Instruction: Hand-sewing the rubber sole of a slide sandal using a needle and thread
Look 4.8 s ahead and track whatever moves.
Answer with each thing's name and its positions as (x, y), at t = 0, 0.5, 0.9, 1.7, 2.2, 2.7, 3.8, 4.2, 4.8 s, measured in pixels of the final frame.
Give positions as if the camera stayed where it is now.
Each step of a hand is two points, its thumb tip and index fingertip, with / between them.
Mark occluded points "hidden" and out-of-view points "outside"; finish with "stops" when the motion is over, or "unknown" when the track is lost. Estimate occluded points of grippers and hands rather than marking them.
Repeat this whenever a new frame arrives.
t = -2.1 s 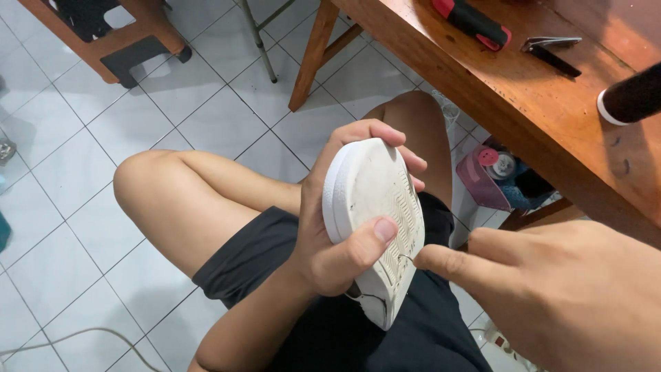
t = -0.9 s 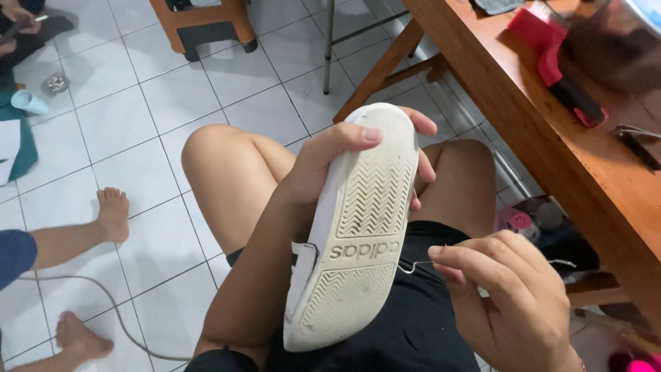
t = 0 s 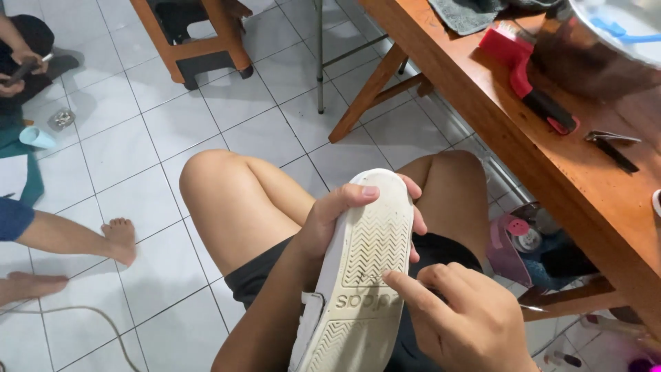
white Adidas slide sandal: (362, 281) (360, 283) (358, 283) (379, 285) (384, 281) (373, 279) (367, 271) stops
thin hooked metal needle tool: (409, 277) (415, 288) (410, 289) (415, 292) (413, 288) (392, 286) (394, 266) (397, 267) (398, 277)
left hand: (367, 190)/(417, 192) (368, 200)/(416, 195) (362, 193)/(411, 195) (400, 190)/(449, 202) (407, 192)/(451, 201) (388, 191)/(437, 195) (373, 176)/(419, 178) (379, 172)/(421, 178) (373, 172)/(405, 166)
right hand: (416, 288)/(391, 273) (418, 293)/(393, 279) (425, 293)/(425, 284) (430, 301)/(429, 295) (432, 297)/(425, 282) (410, 309)/(398, 295) (422, 277)/(406, 261) (428, 283)/(408, 267) (433, 292)/(412, 278)

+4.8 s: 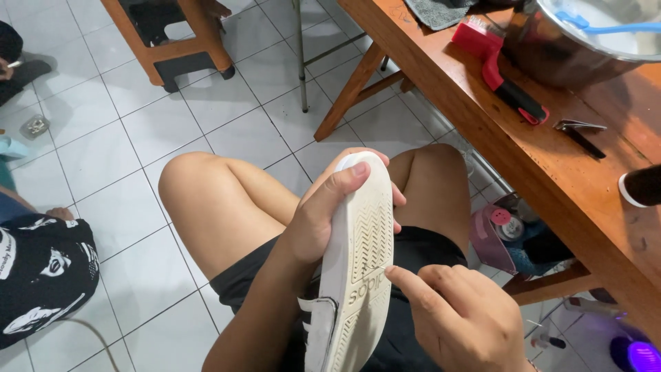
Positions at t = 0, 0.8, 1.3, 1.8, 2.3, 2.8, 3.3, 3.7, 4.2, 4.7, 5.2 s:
white Adidas slide sandal: (355, 267) (351, 266) (355, 269) (355, 269) (356, 269) (356, 270) (363, 278) stops
thin hooked metal needle tool: (383, 271) (379, 273) (421, 288) (385, 287) (391, 291) (379, 304) (397, 291) (385, 288) (379, 293) (385, 289) (383, 294)
left hand: (354, 168)/(386, 162) (354, 175)/(386, 159) (351, 185)/(377, 163) (354, 187)/(372, 167) (363, 194)/(377, 168) (348, 191)/(378, 167) (337, 186)/(386, 174) (344, 186)/(388, 172) (344, 191)/(388, 171) (348, 193)/(388, 172) (354, 193)/(394, 174)
right hand: (418, 285)/(396, 272) (411, 283)/(395, 272) (424, 290)/(403, 283) (410, 303)/(397, 294) (411, 298)/(398, 302) (397, 308)/(384, 299) (410, 297)/(408, 290) (399, 300)/(396, 286) (401, 309)/(390, 294) (420, 299)/(394, 289) (405, 311)/(388, 298)

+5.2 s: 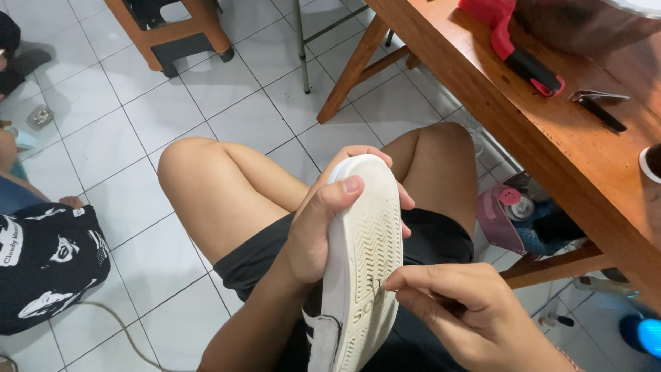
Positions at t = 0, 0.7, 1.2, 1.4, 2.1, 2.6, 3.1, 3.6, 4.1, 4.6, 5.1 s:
thin hooked metal needle tool: (382, 285) (387, 272) (427, 278) (388, 278) (388, 278) (425, 279) (421, 278) (420, 278) (380, 278) (386, 283) (391, 281)
right hand: (406, 302)/(387, 289) (424, 283)/(396, 269) (428, 279)/(401, 270) (431, 299)/(400, 279) (433, 294)/(402, 276) (431, 284)/(399, 268) (421, 287)/(399, 271) (418, 281)/(394, 274) (409, 296)/(389, 280) (413, 295)/(396, 289) (411, 275)/(393, 283)

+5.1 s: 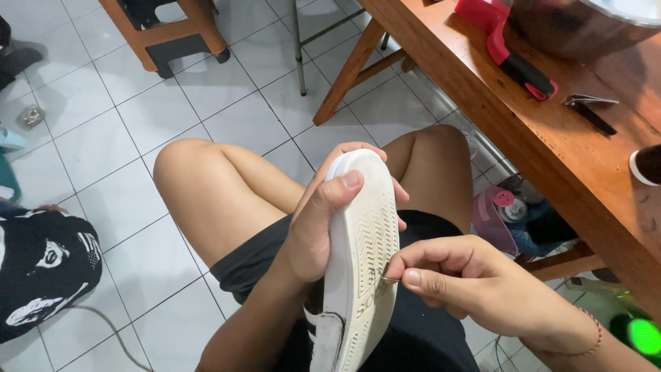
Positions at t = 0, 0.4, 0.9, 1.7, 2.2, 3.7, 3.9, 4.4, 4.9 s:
white Adidas slide sandal: (360, 263) (364, 269) (365, 264) (353, 264) (335, 266) (342, 264) stops
thin hooked metal needle tool: (389, 280) (392, 280) (429, 286) (397, 291) (385, 279) (370, 273) (372, 273) (372, 275) (376, 276)
left hand: (343, 178)/(385, 154) (358, 184)/(393, 157) (352, 178)/(391, 154) (334, 181)/(373, 153) (298, 177)/(354, 153) (318, 181)/(364, 156) (321, 179)/(364, 155) (322, 178)/(362, 156) (330, 181)/(365, 156)
right hand: (409, 274)/(391, 282) (418, 288)/(394, 280) (442, 288)/(400, 266) (417, 288)/(393, 287) (405, 294)/(395, 284) (402, 279)/(381, 272) (416, 289)/(385, 272) (415, 292)/(384, 275) (424, 300)/(390, 274)

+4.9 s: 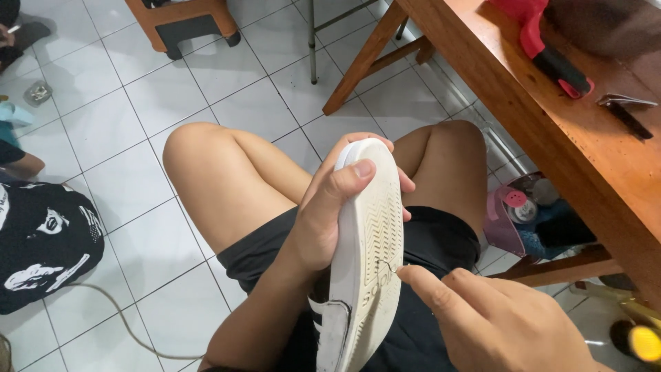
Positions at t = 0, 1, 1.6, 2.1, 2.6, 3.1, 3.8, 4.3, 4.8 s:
white Adidas slide sandal: (366, 256) (367, 256) (363, 253) (340, 214) (388, 237) (383, 219) (355, 205) (359, 205) (380, 234)
thin hooked metal needle tool: (393, 271) (400, 267) (398, 283) (473, 246) (472, 250) (463, 243) (467, 247) (452, 281) (478, 274)
left hand: (358, 169)/(391, 145) (362, 171)/(396, 143) (345, 169)/(384, 141) (246, 175)/(285, 120) (329, 231)/(342, 159) (351, 218)/(356, 198) (320, 209)/(319, 181) (314, 202)/(316, 177) (328, 232)/(337, 201)
right hand: (443, 298)/(410, 269) (445, 286)/(414, 269) (422, 286)/(399, 282) (438, 277)/(448, 241) (421, 317)/(462, 265) (443, 267)/(463, 243) (470, 260)/(459, 251) (461, 302)/(440, 286) (462, 283)/(466, 266)

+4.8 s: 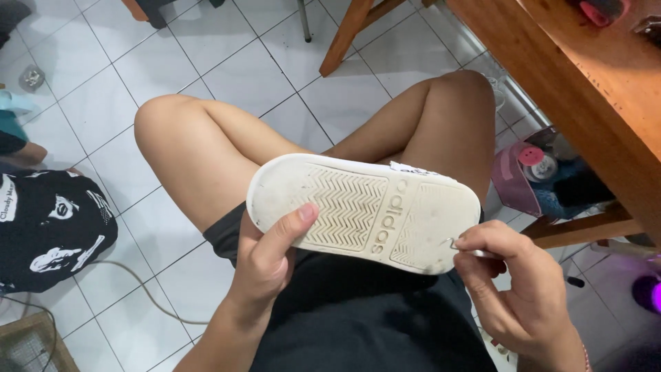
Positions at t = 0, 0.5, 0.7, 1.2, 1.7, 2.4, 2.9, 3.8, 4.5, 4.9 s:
white Adidas slide sandal: (364, 213) (371, 244) (374, 243) (374, 208) (383, 216) (379, 203) (378, 203) (364, 196) (349, 196) (351, 198)
thin hooked metal needle tool: (477, 252) (423, 233) (421, 245) (437, 227) (438, 212) (423, 220) (405, 224) (425, 235) (423, 243) (399, 254)
left hand: (304, 214)/(315, 180) (319, 245)/(336, 211) (323, 241)/(340, 213) (332, 218)/(342, 187) (381, 247)/(379, 210) (369, 232)/(365, 201) (371, 234)/(363, 201) (346, 216)/(341, 188) (318, 211)/(319, 181) (322, 210)/(320, 181)
right hand: (459, 261)/(463, 244) (450, 255)/(437, 231) (443, 262)/(434, 241) (420, 250)/(424, 214) (407, 230)/(414, 186) (442, 235)/(437, 223) (425, 238)/(419, 225) (443, 248)/(440, 237) (441, 256)/(439, 242) (423, 270)/(414, 255)

